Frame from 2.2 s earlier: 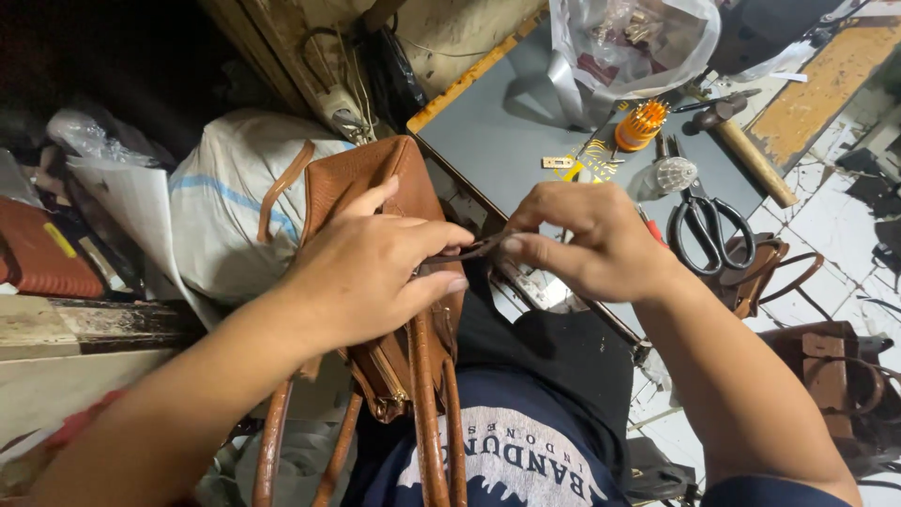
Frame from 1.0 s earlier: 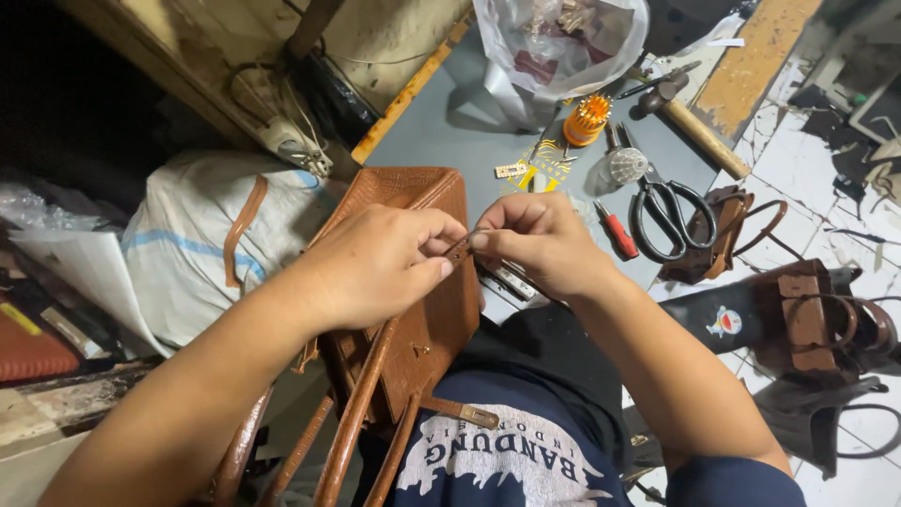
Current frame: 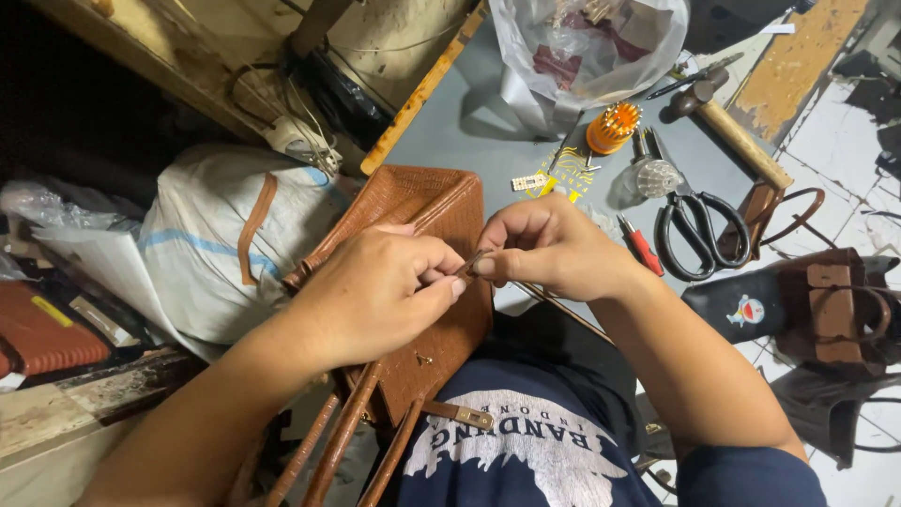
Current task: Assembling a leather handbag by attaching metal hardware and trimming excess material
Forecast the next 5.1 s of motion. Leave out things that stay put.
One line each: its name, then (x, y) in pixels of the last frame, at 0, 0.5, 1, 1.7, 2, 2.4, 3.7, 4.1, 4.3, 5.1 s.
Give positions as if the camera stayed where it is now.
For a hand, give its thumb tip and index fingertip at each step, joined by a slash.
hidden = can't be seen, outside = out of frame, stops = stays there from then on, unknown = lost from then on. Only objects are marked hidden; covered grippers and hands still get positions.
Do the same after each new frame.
brown leather handbag: (411, 299) (413, 300) (418, 300) (425, 300) (426, 301) (426, 303) (434, 300) (428, 302) stops
gold slotted metal plate: (528, 182) (528, 182) (528, 182) (528, 182) (528, 182) (528, 182) (527, 191) (555, 181) (576, 202) (546, 216)
left hand: (452, 287)/(448, 288) (439, 278)/(438, 278) (443, 271)/(455, 266) (432, 271)/(445, 257) (432, 272)/(447, 256) (432, 271)/(459, 251) (429, 276)/(459, 248) (425, 279)/(457, 249) (422, 278)/(456, 250) (415, 279)/(448, 248)
right hand: (490, 270)/(487, 267) (497, 259)/(481, 234) (487, 243)/(483, 232) (486, 241)/(481, 229) (484, 240)/(480, 229) (484, 237)/(478, 229) (534, 190)/(536, 189) (557, 194)/(564, 187) (582, 209)/(591, 208) (563, 227)/(560, 213)

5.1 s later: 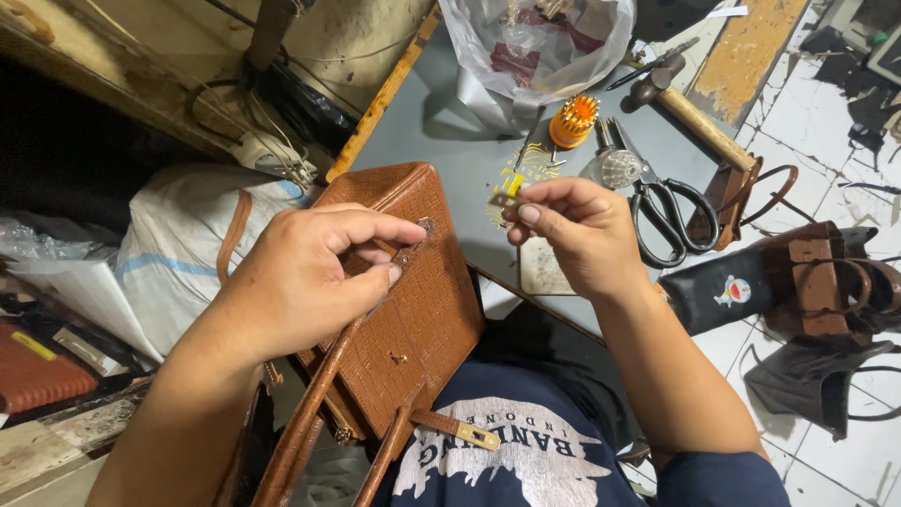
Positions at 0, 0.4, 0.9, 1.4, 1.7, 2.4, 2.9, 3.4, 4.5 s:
gold slotted metal plate: (505, 203) (487, 250) (484, 250) (469, 254) (433, 261) (426, 257) stops
left hand: (382, 276)/(413, 242) (381, 276)/(413, 241) (386, 275)/(417, 242) (393, 274)/(426, 245) (392, 278)/(428, 248) (396, 277)/(422, 247) (401, 283)/(429, 251) (398, 275)/(426, 246) (401, 274)/(430, 243)
right hand: (531, 213)/(527, 199) (519, 253)/(517, 227) (511, 252)/(509, 227) (487, 264)/(488, 249) (460, 260)/(463, 237) (448, 252)/(453, 232) (448, 252)/(454, 237) (453, 255)/(452, 236) (461, 248)/(456, 231)

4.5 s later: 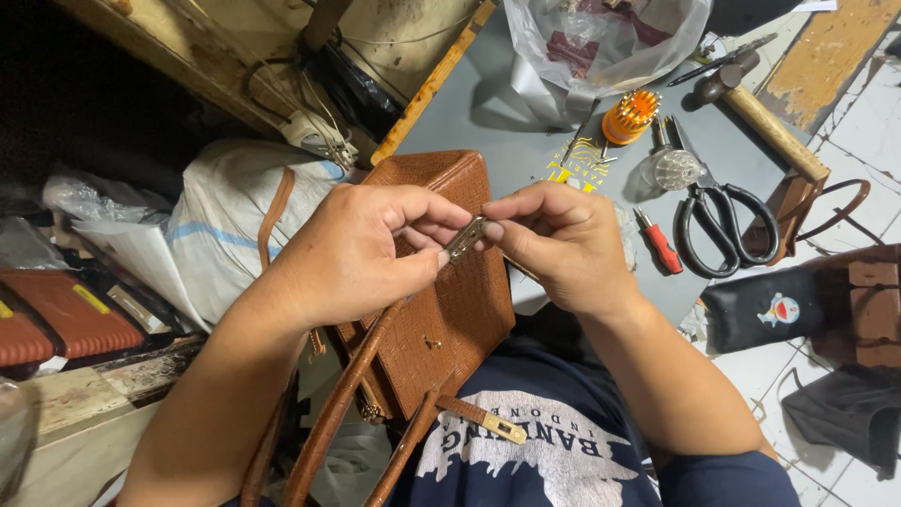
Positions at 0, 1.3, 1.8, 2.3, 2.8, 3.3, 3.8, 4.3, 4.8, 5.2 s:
brown leather handbag: (425, 292) (440, 284) (437, 270) (430, 260) (418, 270) (414, 290) (408, 307) (398, 312) (404, 304) (413, 308)
gold slotted metal plate: (465, 239) (464, 239) (457, 236) (460, 233) (462, 235) (460, 238) (464, 243) (463, 247) (471, 250) (479, 252)
left hand: (433, 259)/(466, 229) (450, 259)/(452, 255) (439, 259)/(440, 249) (442, 256)/(441, 249) (445, 257)/(443, 252) (437, 263)/(440, 258) (446, 267)/(443, 261) (445, 268)/(439, 270) (449, 267)/(444, 269) (454, 263)/(455, 280)
right hand: (497, 236)/(493, 218) (492, 240)/(482, 224) (584, 172)/(583, 159) (562, 157)/(558, 147) (554, 135)/(560, 135) (547, 171)/(545, 171) (486, 240)/(481, 237) (488, 243)/(478, 238) (493, 249)/(494, 215) (494, 239)/(499, 223)

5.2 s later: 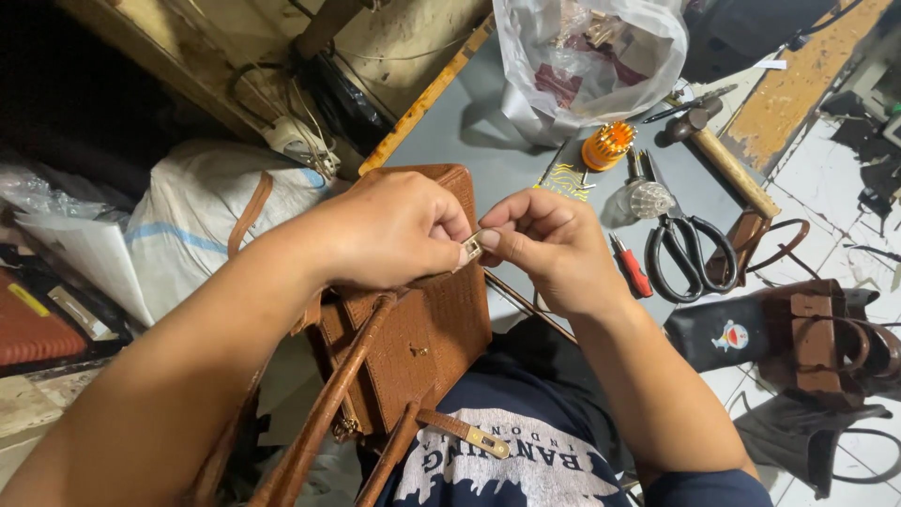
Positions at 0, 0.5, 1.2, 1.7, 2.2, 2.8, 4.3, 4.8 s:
brown leather handbag: (403, 299) (397, 296) (398, 296) (399, 295) (414, 292) (395, 304) (386, 310) (383, 310)
red-handled screwdriver: (631, 268) (631, 268) (631, 268) (629, 261) (627, 255) (602, 234) (484, 249) (485, 247)
right hand: (484, 238)/(489, 223) (489, 236)/(485, 220) (490, 244)/(487, 225) (512, 225)/(498, 206) (636, 269)/(645, 257) (615, 254)/(607, 217) (506, 257)/(492, 242) (480, 250)/(539, 245)

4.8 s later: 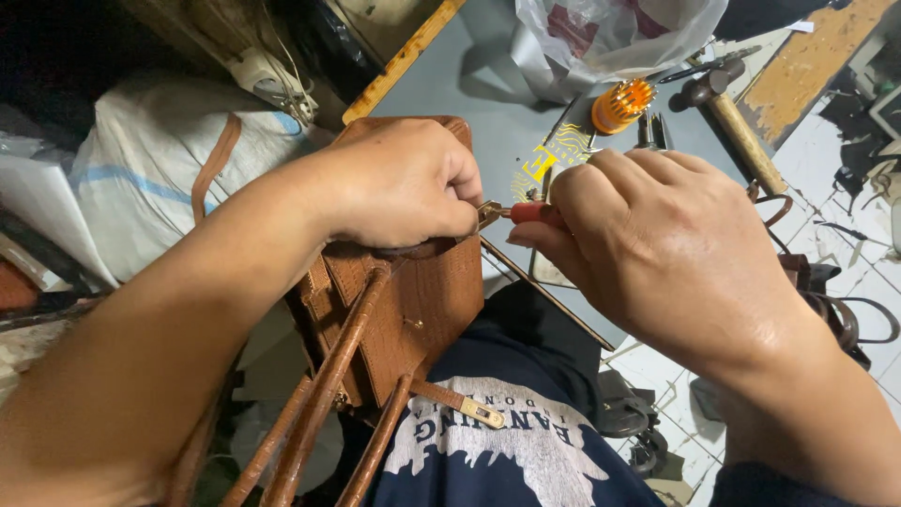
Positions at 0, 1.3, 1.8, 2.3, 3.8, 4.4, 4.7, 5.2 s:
gold slotted metal plate: (487, 213) (483, 214) (484, 209) (482, 206) (476, 200) stops
left hand: (456, 221)/(453, 226) (454, 220)/(452, 228) (454, 219)/(453, 224) (450, 218)/(456, 220) (455, 214)/(461, 206) stops
right hand: (517, 216)/(583, 218) (517, 216)/(579, 215) (534, 220)/(560, 197) (533, 229)/(549, 206) (530, 243)/(542, 217) (527, 238)/(543, 224) (527, 245)/(551, 217) (525, 243)/(544, 214)

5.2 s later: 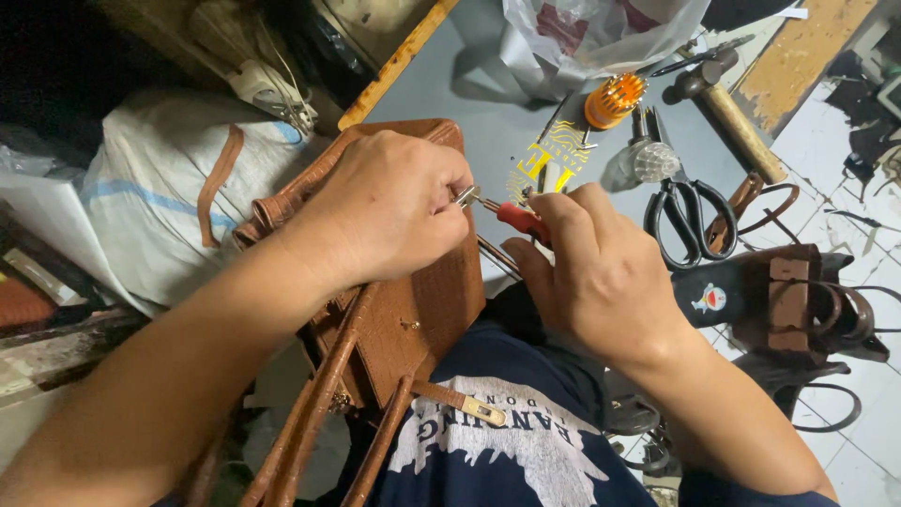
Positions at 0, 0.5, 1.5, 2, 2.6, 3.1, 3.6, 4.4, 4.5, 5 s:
brown leather handbag: (389, 270) (392, 266) (435, 263) (433, 258) (437, 260) (433, 255) (434, 261) (433, 267) (433, 267) (424, 271)
gold slotted metal plate: (466, 196) (472, 200) (485, 195) (479, 200) (479, 200) (484, 187) (487, 189) (484, 189) (485, 188) (489, 194)
red-handled screwdriver: (512, 217) (574, 214) (650, 216) stops
left hand: (449, 213)/(455, 205) (445, 207)/(459, 198) (457, 206)/(489, 163) (448, 215)/(463, 186) (446, 213)/(443, 218) (444, 201)/(440, 206) (449, 203)/(444, 211) stops
right hand: (518, 237)/(533, 208) (582, 243)/(582, 217) (556, 229)/(546, 204) (502, 202)/(488, 201) (503, 201)/(492, 203) (542, 167)/(541, 157) (531, 156)/(528, 156) (546, 183)/(550, 179) (539, 194)/(542, 190) (479, 227)/(482, 215)

